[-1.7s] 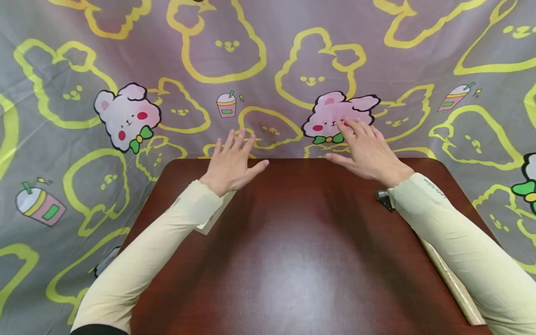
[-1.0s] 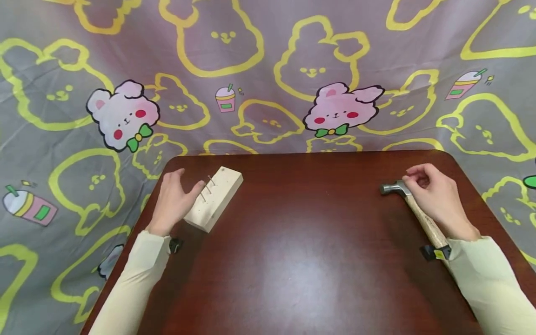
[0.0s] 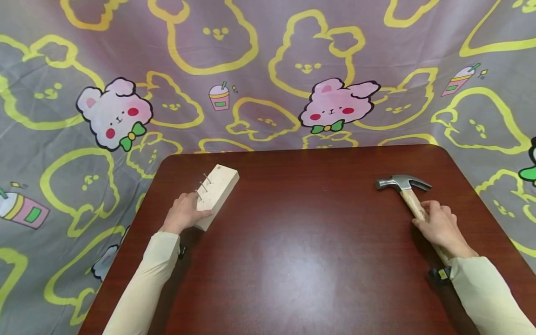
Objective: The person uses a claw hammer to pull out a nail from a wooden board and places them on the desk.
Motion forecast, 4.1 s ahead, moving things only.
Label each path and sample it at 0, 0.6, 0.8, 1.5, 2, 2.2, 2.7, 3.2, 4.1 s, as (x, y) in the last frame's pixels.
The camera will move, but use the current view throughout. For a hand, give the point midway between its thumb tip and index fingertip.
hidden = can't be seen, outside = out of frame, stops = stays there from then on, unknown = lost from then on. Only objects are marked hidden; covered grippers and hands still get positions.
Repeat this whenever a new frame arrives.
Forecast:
light wooden board: (214, 195) (215, 195) (216, 195) (243, 194) (268, 199) (280, 201) (299, 205) stops
metal nail: (208, 179) (208, 179) (208, 179) (239, 178) (269, 183) (282, 186) (302, 191) (306, 193) (306, 193)
metal nail: (204, 186) (204, 186) (204, 186) (231, 184) (260, 187) (273, 190) (292, 195) stops
left hand: (203, 206) (204, 204) (205, 205) (227, 200) (252, 204) (264, 205) (282, 208) stops

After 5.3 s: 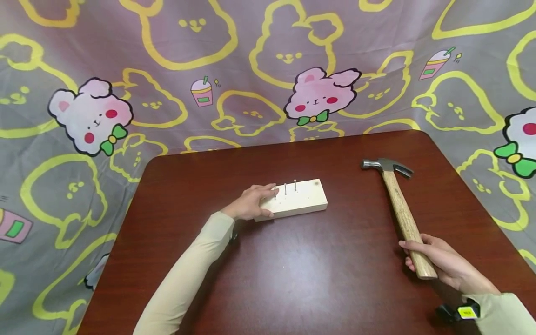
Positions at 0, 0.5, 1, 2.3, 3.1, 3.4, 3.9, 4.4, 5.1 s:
claw hammer with wooden handle: (402, 211) (400, 211) (400, 210) (401, 201) (394, 195) (381, 194) (343, 200) (319, 210) (314, 211)
left hand: (276, 203) (277, 203) (276, 203) (274, 204) (277, 197) (290, 174) (322, 175) (314, 176) (303, 180)
right hand: (404, 242) (397, 241) (396, 240) (395, 238) (391, 239) (381, 241) (352, 253) (336, 266) (336, 261)

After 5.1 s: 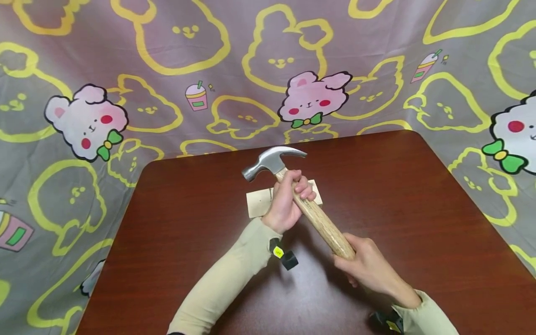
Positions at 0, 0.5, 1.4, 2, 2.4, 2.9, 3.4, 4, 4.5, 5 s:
light wooden board: (270, 201) (270, 201) (270, 201) (270, 201) (270, 201) (270, 201) (270, 201) (281, 201) stops
claw hammer with wooden handle: (311, 208) (299, 197) (301, 193) (310, 191) (318, 192) (332, 190) (372, 184) (389, 178) (371, 168) (339, 159)
left hand: (299, 179) (279, 170) (270, 172) (277, 175) (281, 174) (304, 191) (262, 213) (268, 203) stops
right hand: (333, 256) (324, 254) (345, 195) (366, 188) (371, 188) (385, 180) (420, 172) (420, 163) (375, 151) (334, 143)

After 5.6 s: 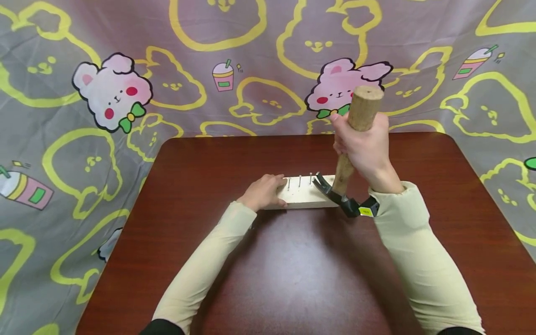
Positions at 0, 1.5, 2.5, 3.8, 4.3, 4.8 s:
claw hammer with wooden handle: (353, 149) (338, 135) (355, 134) (376, 144) (381, 148) (384, 158)
right hand: (336, 125) (324, 106) (348, 110) (380, 120) (385, 125) (388, 141)

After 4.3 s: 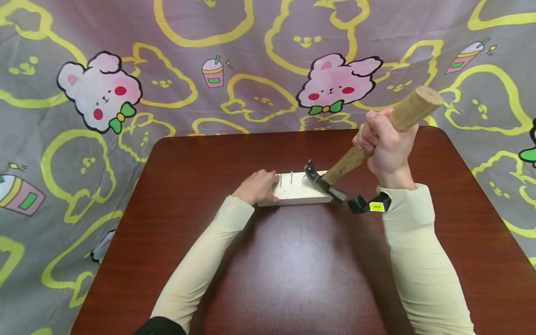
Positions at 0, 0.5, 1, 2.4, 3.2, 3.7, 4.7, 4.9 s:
claw hammer with wooden handle: (368, 146) (371, 156) (381, 163) (408, 181) (405, 182) (402, 179) stops
metal nail: (307, 169) (305, 174) (305, 179) (300, 199) (287, 196) (238, 196) (228, 209) (228, 208)
left hand: (278, 194) (282, 190) (282, 175) (299, 204) (289, 198) (238, 202) (227, 211) (227, 212)
right hand: (372, 122) (374, 139) (381, 153) (407, 174) (402, 174) (402, 168) stops

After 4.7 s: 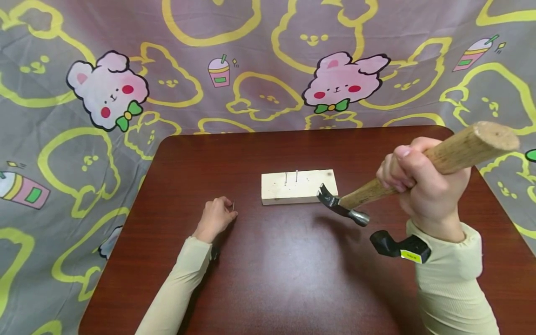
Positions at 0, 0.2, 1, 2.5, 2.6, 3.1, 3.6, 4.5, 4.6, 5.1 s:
claw hammer with wooden handle: (405, 176) (407, 176) (376, 167) (307, 138) (307, 137) (309, 132) (316, 130) (332, 126) (332, 127) (336, 126)
left hand: (233, 209) (233, 210) (256, 193) (280, 189) stops
right hand: (408, 164) (409, 164) (369, 151) (287, 123) (285, 122) (291, 112) (299, 109) (320, 105) (320, 105) (326, 105)

